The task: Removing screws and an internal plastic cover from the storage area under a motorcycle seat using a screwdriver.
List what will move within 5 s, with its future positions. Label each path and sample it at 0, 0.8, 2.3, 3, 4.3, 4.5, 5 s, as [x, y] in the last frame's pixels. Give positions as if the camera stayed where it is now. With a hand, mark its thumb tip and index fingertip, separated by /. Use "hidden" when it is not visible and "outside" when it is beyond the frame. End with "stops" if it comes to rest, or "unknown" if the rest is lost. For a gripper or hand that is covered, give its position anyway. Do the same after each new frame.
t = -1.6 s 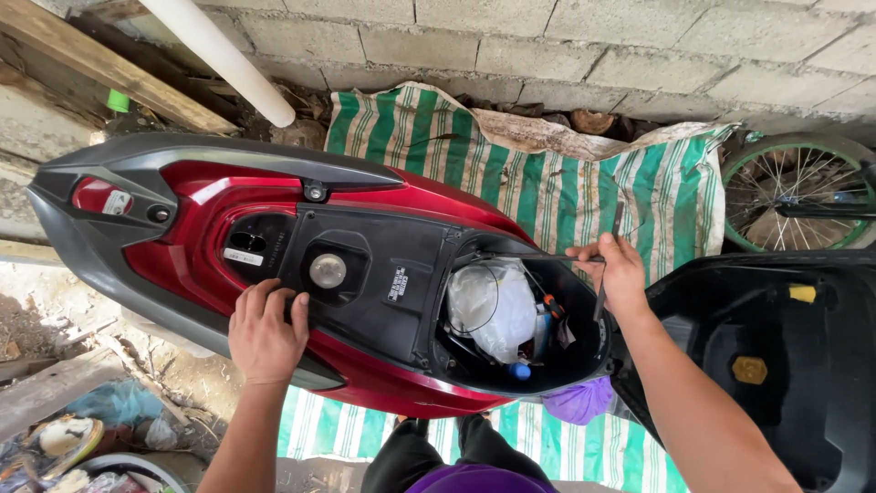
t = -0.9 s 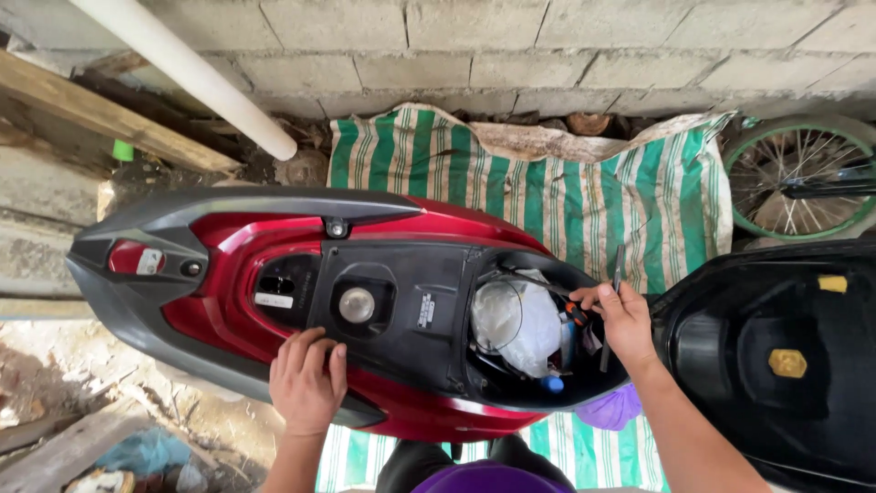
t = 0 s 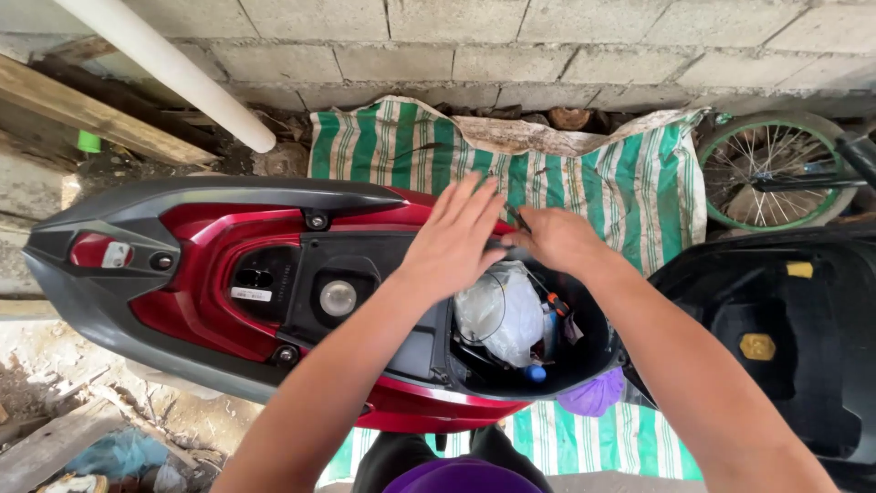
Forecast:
T-handle socket screwdriver: [519, 225] [525, 228] [520, 238] [533, 251] [522, 242] [521, 243] [523, 258]
left hand: [504, 253]/[503, 196] [530, 239]/[512, 217] [513, 251]/[509, 245] [518, 253]/[516, 251] [526, 250]/[521, 245] [519, 254]/[517, 252] [518, 260]/[517, 251]
right hand: [506, 242]/[528, 232] [525, 244]/[535, 248] [543, 226]/[519, 198] [538, 234]/[528, 246] [551, 245]/[527, 229] [562, 233]/[543, 210] [540, 243]/[521, 247]

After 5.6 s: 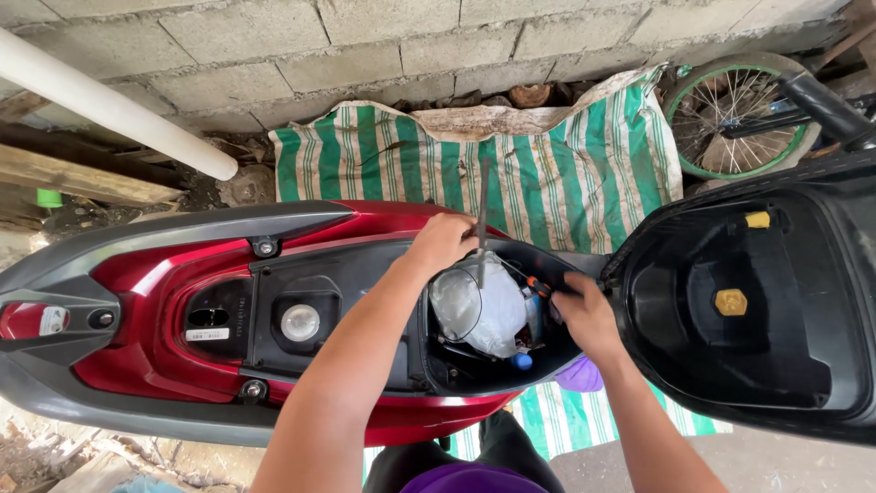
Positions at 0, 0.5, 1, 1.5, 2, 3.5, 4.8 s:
T-handle socket screwdriver: [482, 230] [478, 228] [471, 226] [469, 219] [484, 336] [493, 394] [495, 393]
left hand: [483, 242]/[473, 240] [491, 236]/[486, 221] [484, 234]/[464, 237] [477, 235]/[460, 247] [484, 355]/[476, 356] [483, 414]/[466, 417] [480, 389]/[487, 392]
right hand: [558, 292]/[572, 273] [610, 402]/[602, 395] [585, 407]/[580, 400] [577, 415]/[572, 407] [553, 395]/[544, 384] [476, 395]/[511, 399] [504, 408]/[491, 431]

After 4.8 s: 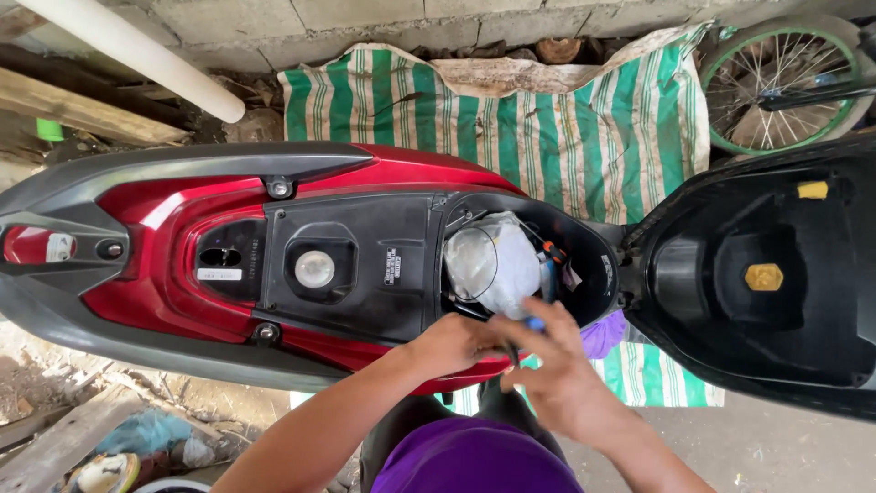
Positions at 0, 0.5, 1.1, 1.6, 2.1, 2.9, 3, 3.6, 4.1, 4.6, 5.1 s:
T-handle socket screwdriver: [513, 353] [495, 359] [507, 372] [493, 352] [509, 343] [502, 368] [501, 369] [502, 361] [504, 351] [521, 344] [517, 364]
left hand: [496, 349]/[503, 352] [496, 349]/[505, 343] [512, 370]/[505, 364] [497, 360]/[482, 357] [499, 349]/[480, 351] [501, 372]/[486, 368] [498, 378]/[483, 372] [507, 364]/[493, 348] [513, 364]/[500, 346] [512, 363]/[516, 334] [524, 373]/[514, 349]
right hand: [524, 368]/[511, 390] [479, 383]/[541, 312] [560, 335]/[544, 314] [490, 344]/[472, 337] [487, 341]/[493, 354] [482, 349]/[486, 351] [478, 351]/[481, 353] [484, 348]/[488, 360] [482, 350]/[491, 358] [484, 349]/[494, 353] [477, 354]/[487, 354]

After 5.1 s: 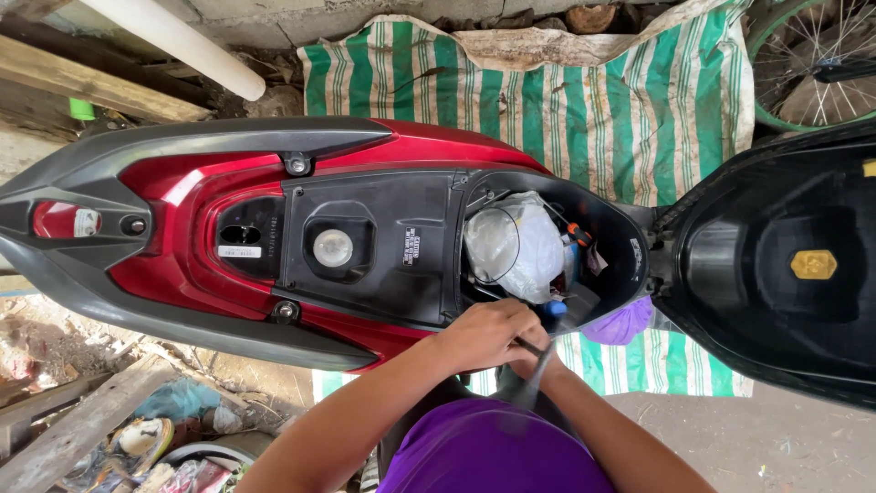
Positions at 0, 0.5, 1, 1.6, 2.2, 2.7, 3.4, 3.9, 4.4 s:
T-handle socket screwdriver: [534, 349] [527, 326] [584, 352] [633, 369] [661, 379] [671, 414] [608, 469] outside outside
small silver screws: hidden hidden hidden hidden hidden hidden hidden [587, 313] [782, 358]
left hand: [541, 359]/[530, 335] [514, 344]/[512, 320] [493, 302]/[493, 308] [492, 305]/[491, 310] [485, 202]/[489, 200] [488, 199]/[490, 195] [488, 195]/[499, 192] [586, 325]/[595, 322] [800, 349]/[797, 345]
right hand: [493, 337]/[503, 338] [497, 330]/[506, 327] [539, 336]/[532, 330] [592, 350]/[584, 351] [625, 362]/[616, 360] [638, 389]/[627, 388] outside/[603, 486] outside/[689, 492] outside

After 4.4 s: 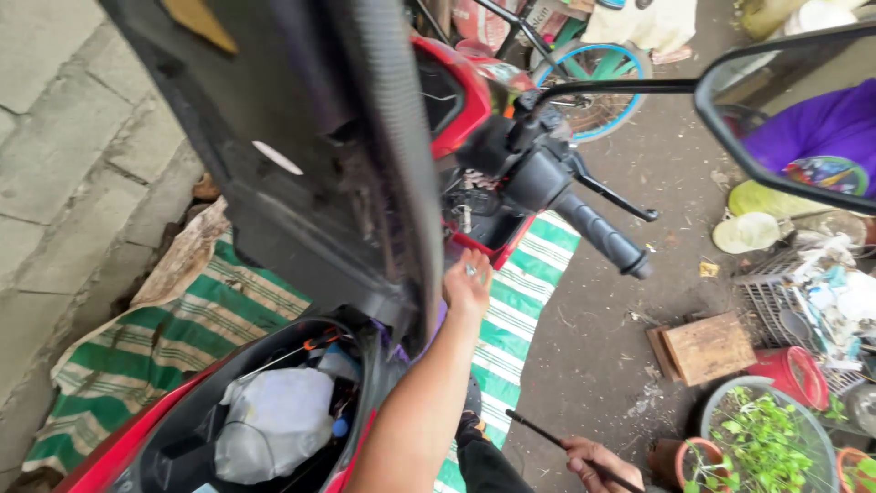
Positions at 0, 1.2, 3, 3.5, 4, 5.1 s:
T-handle socket screwdriver: [582, 457] [456, 434] [362, 456] [371, 451] [380, 467] [396, 463]
left hand: [470, 256]/[468, 254] outside unknown
right hand: [570, 460]/[567, 465] [428, 452]/[419, 447] [346, 466]/[346, 450] [354, 465]/[360, 446] [360, 480]/[365, 463] [371, 475]/[374, 455]

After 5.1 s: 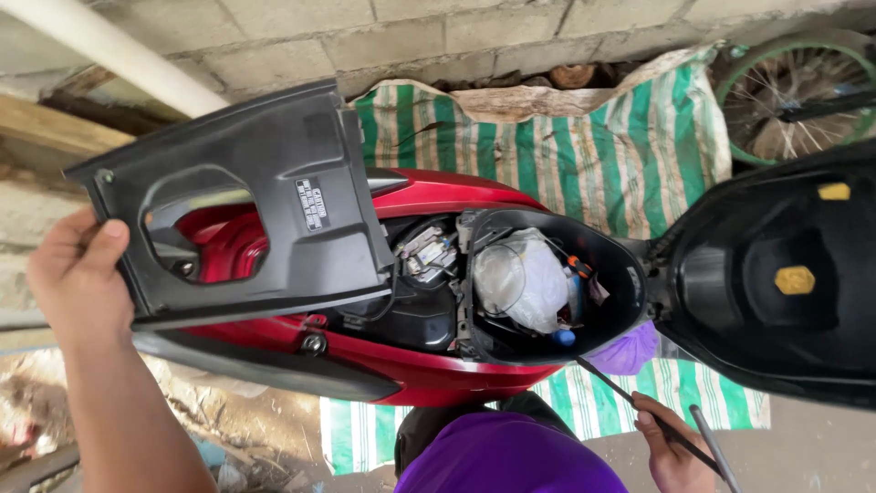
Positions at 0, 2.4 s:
T-handle socket screwdriver: [667, 427] outside
black plastic cover with cutout: [253, 216] outside
left hand: [125, 227]/[117, 207] outside
right hand: [641, 411]/[635, 398] outside

